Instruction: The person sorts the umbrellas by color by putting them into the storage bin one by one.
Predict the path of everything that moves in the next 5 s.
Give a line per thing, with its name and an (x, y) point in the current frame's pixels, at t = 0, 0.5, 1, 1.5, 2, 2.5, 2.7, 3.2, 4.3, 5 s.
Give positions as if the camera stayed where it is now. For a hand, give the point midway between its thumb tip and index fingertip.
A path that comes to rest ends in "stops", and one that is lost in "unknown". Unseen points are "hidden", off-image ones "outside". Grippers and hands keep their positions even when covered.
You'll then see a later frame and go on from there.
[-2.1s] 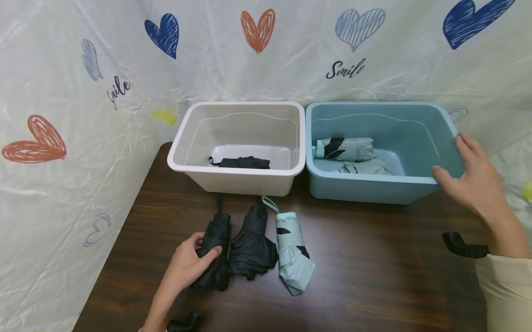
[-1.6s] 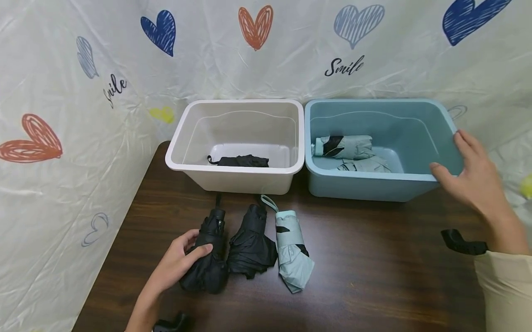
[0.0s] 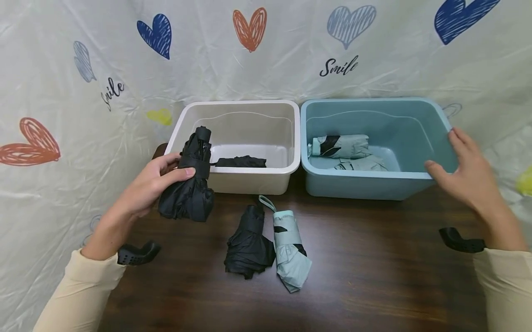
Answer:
black folded umbrella: (191, 177) (193, 148) (195, 130) (202, 133) (207, 154) stops
left hand: (201, 169) (203, 139) (204, 122) (204, 116) (198, 122) (194, 148) (199, 165) (213, 198) (243, 231) (252, 237)

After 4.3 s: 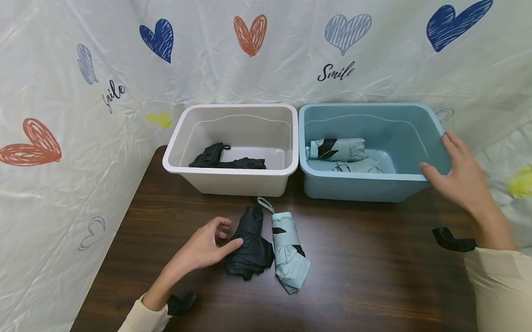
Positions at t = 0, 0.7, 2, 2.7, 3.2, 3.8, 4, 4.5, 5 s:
black folded umbrella: (249, 244) (249, 244) (250, 245) (243, 246) (236, 239) (227, 219) (224, 210) (219, 184) (228, 160)
left hand: (243, 232) (251, 238) (255, 238) (247, 239) (240, 231) (231, 210) (228, 203) (223, 178) (231, 155)

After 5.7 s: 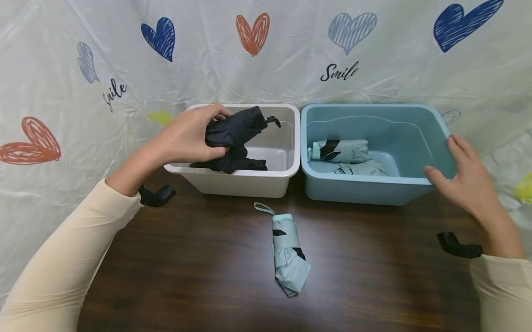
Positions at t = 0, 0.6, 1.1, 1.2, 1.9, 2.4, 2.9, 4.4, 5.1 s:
black folded umbrella: (232, 135) (241, 121) (270, 145) stops
left hand: (234, 132) (244, 117) (235, 126) (235, 130) (257, 183) (267, 218) (285, 238) (303, 242) (303, 250)

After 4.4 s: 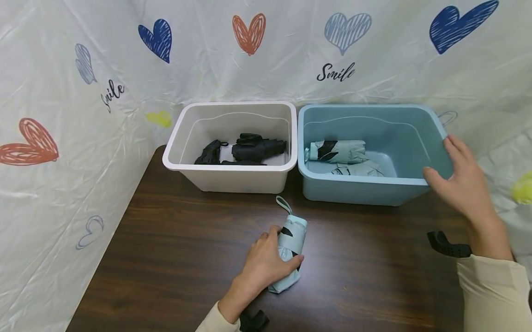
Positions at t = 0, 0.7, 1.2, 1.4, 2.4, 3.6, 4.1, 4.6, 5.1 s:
light blue folded umbrella: (288, 253) (287, 258) (286, 250) (287, 245) (308, 168) (346, 122) (333, 160) stops
left hand: (298, 243) (298, 251) (294, 244) (295, 239) (316, 164) (351, 122) (338, 111) (286, 145) (248, 168)

